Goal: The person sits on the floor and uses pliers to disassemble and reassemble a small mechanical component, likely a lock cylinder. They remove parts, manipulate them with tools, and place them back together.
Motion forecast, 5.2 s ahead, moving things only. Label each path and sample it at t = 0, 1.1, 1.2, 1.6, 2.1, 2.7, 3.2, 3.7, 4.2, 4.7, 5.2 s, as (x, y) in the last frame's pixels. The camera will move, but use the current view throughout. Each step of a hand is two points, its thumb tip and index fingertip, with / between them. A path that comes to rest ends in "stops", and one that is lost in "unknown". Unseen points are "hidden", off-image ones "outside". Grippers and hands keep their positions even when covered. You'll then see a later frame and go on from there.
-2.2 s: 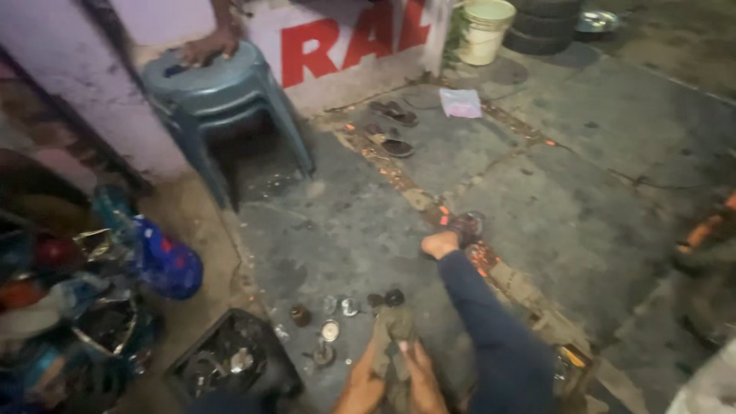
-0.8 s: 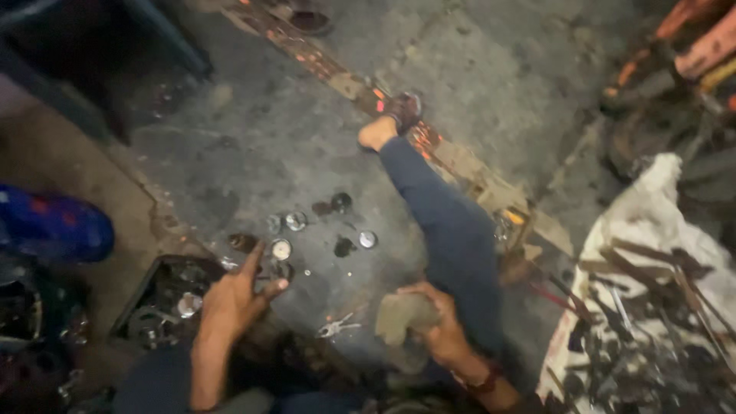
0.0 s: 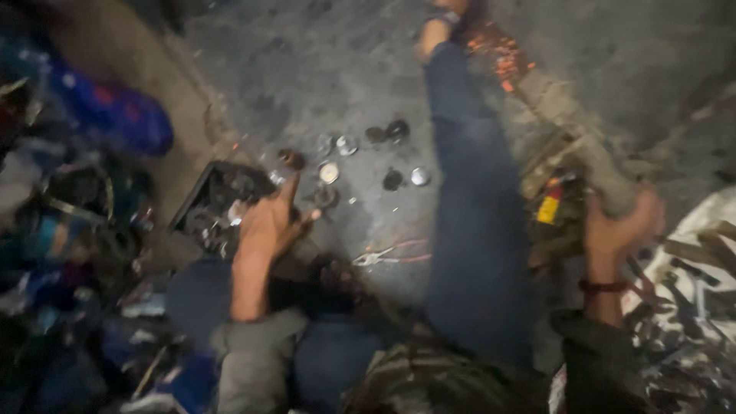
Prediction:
dark round metal housing with center post: (392, 181) (392, 181) (392, 181) (392, 181) (392, 181) (367, 168) stops
left hand: (317, 217)/(294, 174) (254, 203)/(226, 169) (256, 204)/(229, 166) (262, 204)/(235, 165) (280, 208)/(261, 163) (339, 209)/(323, 167) (345, 210)/(342, 181) (354, 215)/(343, 188) (354, 212)/(342, 185) (352, 209)/(344, 191) (352, 207)/(349, 190)
right hand: (604, 196)/(631, 189) (405, 169)/(405, 164) (411, 176)/(413, 172) (412, 192)/(410, 183) (402, 195)/(409, 191) (366, 185)/(364, 184) (355, 196)/(356, 188) (360, 195)/(359, 190) (353, 201)/(352, 193) (355, 193)/(358, 187) (360, 187)/(363, 182)

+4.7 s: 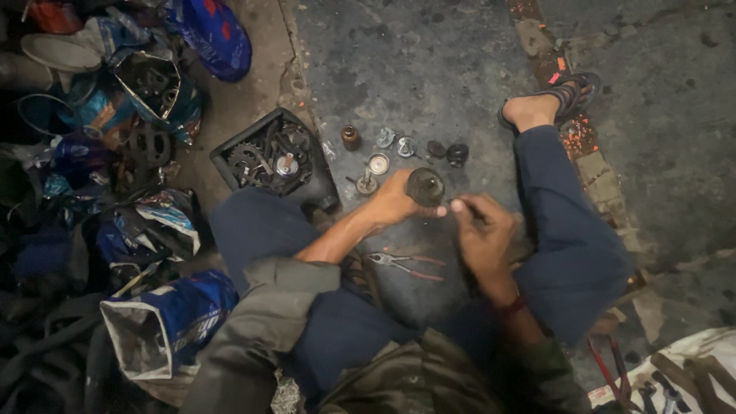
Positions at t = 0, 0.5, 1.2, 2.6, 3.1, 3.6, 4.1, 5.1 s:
dark round metal housing with center post: (424, 187) (426, 186) (423, 181) (421, 181) (422, 182) (422, 181) (260, 118) (290, 116)
left hand: (442, 215)/(440, 195) (442, 212)/(442, 196) (439, 205)/(438, 193) (437, 201)/(437, 190) (433, 201)/(434, 190) (436, 199)/(436, 187) (297, 111)/(291, 115) (322, 110)/(318, 110)
right hand: (455, 202)/(458, 198) (457, 198)/(460, 194) (451, 199)/(453, 196) (448, 197)/(452, 196) (444, 202)/(449, 200) (448, 204)/(453, 203) (459, 208)/(458, 208) (410, 201)/(415, 200)

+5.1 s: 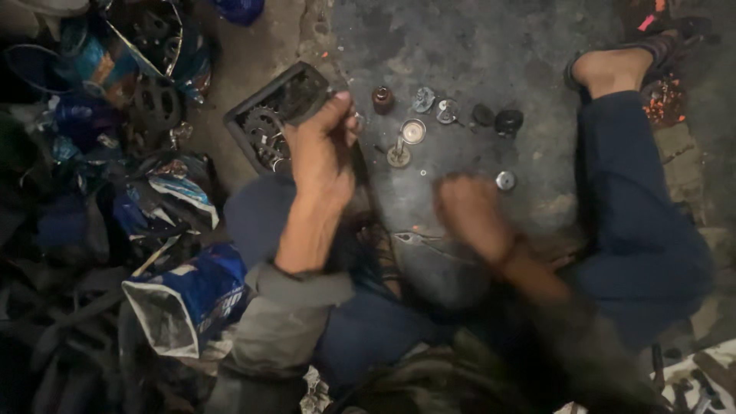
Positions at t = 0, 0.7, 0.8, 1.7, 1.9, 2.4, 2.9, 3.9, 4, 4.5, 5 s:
dark round metal housing with center post: (305, 99) (368, 102) (385, 105) (402, 113) (392, 119) (399, 115) (415, 116) (402, 108) (402, 114) (412, 116) (416, 118)
round metal plate with white gear and lever: (446, 110) (446, 110) (443, 129) (432, 211) (431, 209) (431, 212) (438, 226) (430, 250) (430, 257) (431, 282) (434, 302)
left hand: (342, 97)/(337, 96) (403, 112)/(392, 106) (418, 116)/(406, 107) (425, 111)/(451, 135) (415, 109)/(444, 132) (419, 109)/(439, 125) (429, 112)/(447, 127) (423, 106)/(440, 122) (425, 108)/(445, 128) (433, 112)/(459, 143) (439, 113)/(461, 144)
right hand: (441, 197)/(446, 196) (457, 144)/(462, 140) (458, 148)/(462, 143) (458, 217)/(463, 220) (446, 220)/(456, 229) (454, 218)/(458, 210) (487, 203)/(487, 198) (466, 220)/(473, 214) (468, 218)/(473, 213) (472, 218)/(479, 208) (476, 217)/(479, 214)

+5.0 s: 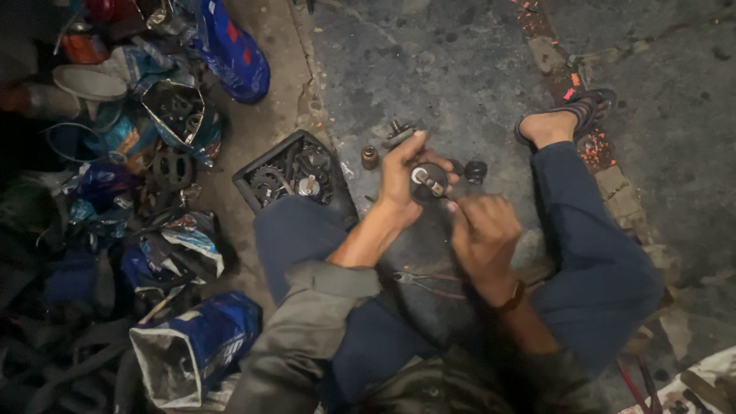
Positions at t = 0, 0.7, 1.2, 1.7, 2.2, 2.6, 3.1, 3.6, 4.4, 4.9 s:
dark round metal housing with center post: (400, 136) (402, 137) (411, 145) (419, 143) (422, 147) (420, 151) (425, 178) (444, 213) (456, 226) (461, 224)
round metal plate with white gear and lever: (428, 182) (429, 184) (440, 187) (428, 222) (420, 229) stops
red-handled pliers: (425, 282) (425, 282) (425, 282) (425, 282) (425, 282) (426, 297) (478, 276) (476, 286) (481, 298) (481, 288)
left hand: (418, 131)/(437, 154) (420, 134)/(441, 159) (434, 147)/(441, 157) (445, 155)/(433, 144) (448, 157)/(429, 143) (425, 151)/(414, 140) (425, 172)/(423, 158) (452, 199)/(449, 189) (468, 216)/(458, 207) (463, 188)/(482, 197)
right hand: (455, 204)/(457, 201) (457, 202)/(460, 200) (447, 211)/(453, 211) (437, 234)/(442, 233) (417, 277)/(417, 269) (420, 286)/(424, 289) (462, 327)/(448, 291) (495, 360)/(456, 291) (533, 393)/(449, 305) (509, 375)/(448, 295)

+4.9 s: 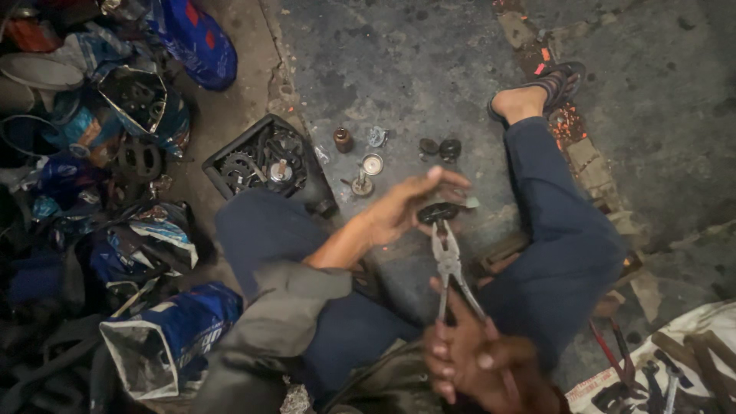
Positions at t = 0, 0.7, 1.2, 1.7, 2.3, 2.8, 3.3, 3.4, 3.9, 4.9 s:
dark round metal housing with center post: (438, 213) (432, 210) (411, 182) (400, 167) (409, 182) (421, 182) (403, 171) (405, 175) (407, 183) (417, 185)
red-handled pliers: (453, 287) (444, 278) (451, 252) (439, 268) (426, 266) (449, 255) (444, 258) (427, 265) (427, 266) (447, 252)
left hand: (439, 175)/(459, 183) (446, 194)/(452, 202) (419, 175)/(417, 177) (402, 140)/(415, 152) (414, 157)/(424, 166) (434, 169)/(434, 175) (408, 144)/(418, 155) (409, 146)/(420, 157) (412, 157)/(420, 168) (435, 178)/(433, 183)
right hand: (489, 364)/(428, 284) (476, 356)/(423, 279) (454, 304)/(446, 255) (456, 300)/(441, 278) (450, 322)/(401, 252) (449, 304)/(442, 247) (455, 302)/(432, 251) (447, 314)/(416, 254) (442, 321)/(398, 249) (453, 304)/(441, 238)

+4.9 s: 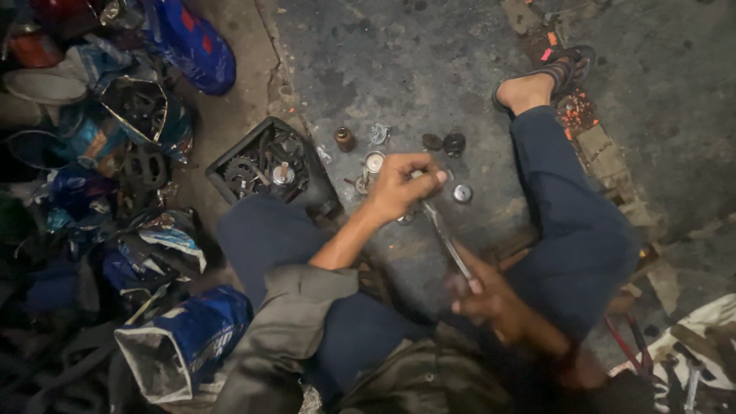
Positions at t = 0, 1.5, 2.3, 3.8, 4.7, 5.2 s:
dark round metal housing with center post: (422, 184) (400, 205) (402, 169) (410, 181) (419, 179) (409, 160)
red-handled pliers: (452, 251) (410, 266) (445, 216) (425, 256) (443, 258) (446, 215)
left hand: (440, 176)/(438, 181) (406, 186)/(412, 196) (411, 160)/(409, 166) (419, 161)/(426, 172) (441, 172)/(437, 180) (419, 143)/(419, 154)
right hand: (461, 303)/(448, 236) (453, 273)/(414, 229) (461, 244)/(462, 196) (455, 302)/(406, 241) (444, 301)/(429, 250) (460, 259)/(456, 209)

